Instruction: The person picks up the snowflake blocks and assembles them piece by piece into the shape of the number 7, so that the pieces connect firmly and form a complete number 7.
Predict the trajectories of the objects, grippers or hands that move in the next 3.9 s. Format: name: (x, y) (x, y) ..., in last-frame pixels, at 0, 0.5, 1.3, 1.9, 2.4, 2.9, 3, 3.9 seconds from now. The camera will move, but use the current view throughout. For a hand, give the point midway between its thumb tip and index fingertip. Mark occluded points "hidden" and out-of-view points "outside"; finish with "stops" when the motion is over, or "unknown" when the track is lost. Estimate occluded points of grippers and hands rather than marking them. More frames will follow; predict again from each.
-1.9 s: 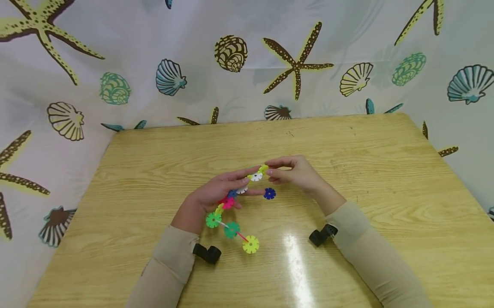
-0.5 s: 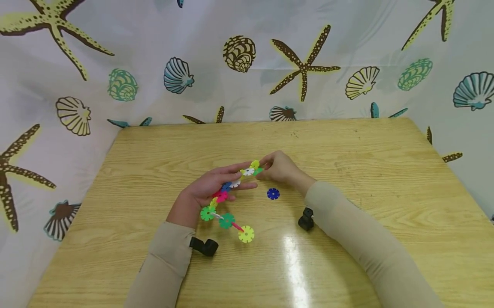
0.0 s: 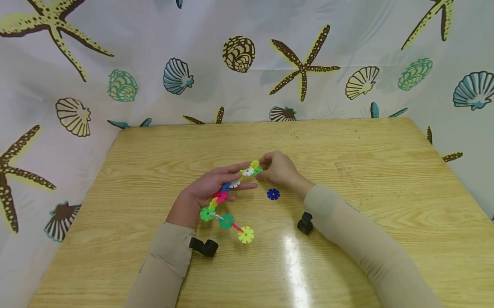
multicolored snowflake block assembly: (226, 188) (227, 189) (229, 190) (232, 194) (236, 194) (232, 194) stops
green snowflake block: (259, 171) (260, 170) (268, 165) stops
left hand: (234, 167) (235, 168) (238, 169) (243, 172) (246, 172) (242, 173) stops
right hand: (244, 169) (246, 166) (257, 160) (257, 161) (259, 162) (260, 160) (262, 160) (257, 188)

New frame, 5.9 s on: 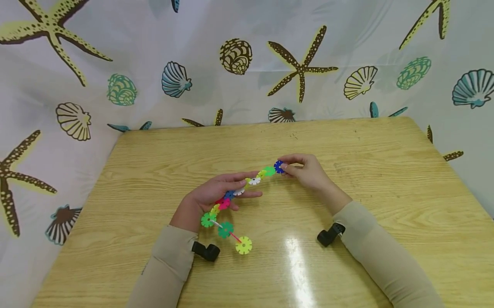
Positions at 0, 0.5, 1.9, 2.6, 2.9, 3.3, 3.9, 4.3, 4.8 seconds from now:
multicolored snowflake block assembly: (229, 196) (230, 196) (234, 197) (234, 197) (235, 198) (237, 199) (235, 194) (237, 189) (268, 174)
green snowflake block: (269, 171) (271, 173) (276, 172) (276, 173) (277, 174) (279, 173) (278, 172) (280, 174) (289, 180)
dark blue snowflake block: (279, 167) (280, 166) (285, 167) (284, 168) (285, 168) (286, 166) (285, 167) (289, 170) (298, 181)
left hand: (240, 175) (241, 176) (245, 174) (245, 174) (246, 174) (247, 175) (242, 178) (245, 177) (254, 170)
right hand: (264, 162) (264, 161) (268, 163) (266, 164) (267, 164) (267, 163) (270, 163) (273, 166) (283, 176)

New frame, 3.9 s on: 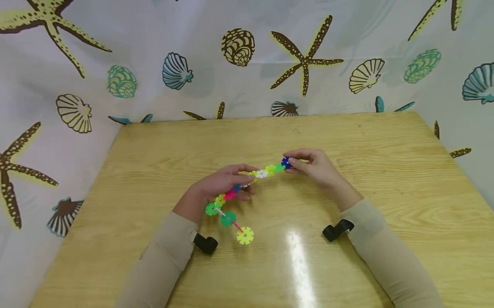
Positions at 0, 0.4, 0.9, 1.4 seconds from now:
multicolored snowflake block assembly: (236, 189) (238, 184) (270, 170) (289, 175)
green snowflake block: (279, 168) (282, 170) (291, 176) (299, 193)
dark blue snowflake block: (287, 163) (291, 165) (300, 177) (304, 200)
left hand: (243, 173) (246, 172) (256, 165) (276, 170)
right hand: (271, 159) (274, 161) (285, 172) (288, 194)

